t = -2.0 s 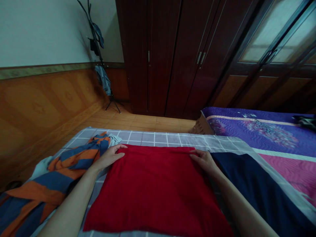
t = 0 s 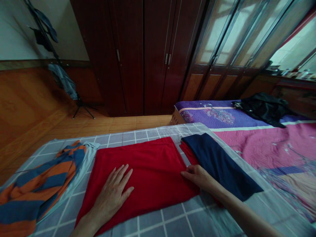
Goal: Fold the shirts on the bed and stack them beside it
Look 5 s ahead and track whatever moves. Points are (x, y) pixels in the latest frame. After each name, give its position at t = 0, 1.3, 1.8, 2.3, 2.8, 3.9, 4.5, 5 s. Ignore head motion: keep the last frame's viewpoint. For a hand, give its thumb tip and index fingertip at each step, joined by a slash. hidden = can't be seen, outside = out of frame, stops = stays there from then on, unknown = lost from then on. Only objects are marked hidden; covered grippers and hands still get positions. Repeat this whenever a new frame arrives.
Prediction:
left hand: (131, 187)/(133, 171) (131, 186)/(133, 169) (133, 188)/(133, 169) (132, 188)/(133, 168) (132, 188)/(133, 168) (132, 189)/(133, 167) (143, 196)/(139, 167) (116, 172)/(109, 159)
right hand: (182, 173)/(188, 179) (171, 144)/(173, 145) (142, 164)/(143, 151) (144, 164)/(147, 150) (134, 181)/(134, 162) stops

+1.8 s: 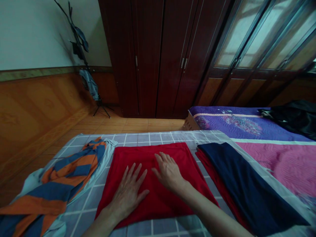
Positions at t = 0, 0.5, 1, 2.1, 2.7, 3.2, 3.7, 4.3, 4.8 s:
left hand: (147, 190)/(148, 170) (146, 190)/(148, 170) (146, 189)/(148, 170) (146, 191)/(148, 169) (157, 200)/(154, 170) (132, 172)/(125, 158) (139, 166)/(134, 153) (139, 167)/(133, 152) (130, 162)/(123, 150)
right hand: (157, 167)/(158, 154) (158, 167)/(161, 154) (149, 183)/(149, 164) stops

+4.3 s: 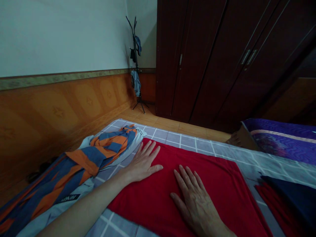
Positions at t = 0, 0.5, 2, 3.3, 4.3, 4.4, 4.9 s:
left hand: (163, 167)/(160, 148) (155, 158)/(150, 143) outside/(196, 211) outside/(182, 201) (155, 181)/(150, 157) (160, 171)/(154, 151) (170, 177)/(165, 155)
right hand: (172, 193)/(174, 171) (173, 192)/(174, 171) (184, 182)/(181, 168) (184, 188)/(181, 175) stops

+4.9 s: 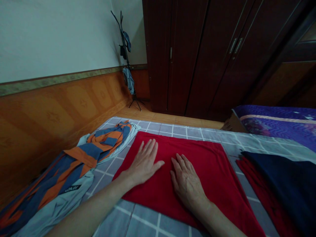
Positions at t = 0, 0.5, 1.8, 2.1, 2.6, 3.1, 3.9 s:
left hand: (162, 162)/(157, 144) (158, 193)/(154, 160) (156, 195)/(155, 166) (156, 196)/(155, 165) (154, 160)/(158, 146) (161, 153)/(157, 139) (174, 188)/(176, 167)
right hand: (175, 170)/(172, 159) (177, 170)/(173, 158) (165, 178)/(168, 159) (177, 156)/(183, 145) (159, 156)/(161, 146) (199, 152)/(207, 144) (171, 193)/(171, 174)

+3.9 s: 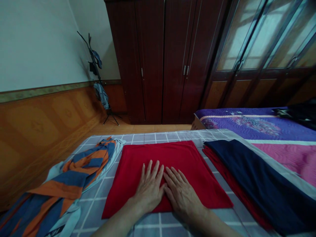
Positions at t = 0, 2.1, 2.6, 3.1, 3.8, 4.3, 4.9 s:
red T-shirt with white print: (162, 174) (163, 174) (147, 176) (138, 171) (138, 175) (140, 175) (147, 192)
left hand: (167, 185)/(165, 167) (113, 190)/(115, 176) (107, 186)/(111, 174) (108, 185)/(113, 175) (113, 186)/(114, 174) (118, 193)/(116, 177) (167, 219)/(173, 217)
right hand: (165, 190)/(162, 174) (203, 175)/(202, 181) (157, 159)/(157, 154) (109, 196)/(108, 186) (155, 206)/(149, 193) (166, 195)/(160, 192) (159, 188)/(151, 185)

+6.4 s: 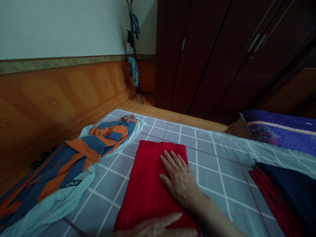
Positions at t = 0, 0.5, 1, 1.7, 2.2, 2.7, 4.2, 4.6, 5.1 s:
right hand: (162, 175)/(160, 157) (167, 169)/(165, 153) (167, 169)/(165, 154) (165, 169)/(166, 152) (144, 196)/(154, 164) (162, 171)/(161, 153) (156, 168)/(157, 149) (164, 164)/(171, 145) (163, 163)/(172, 145)

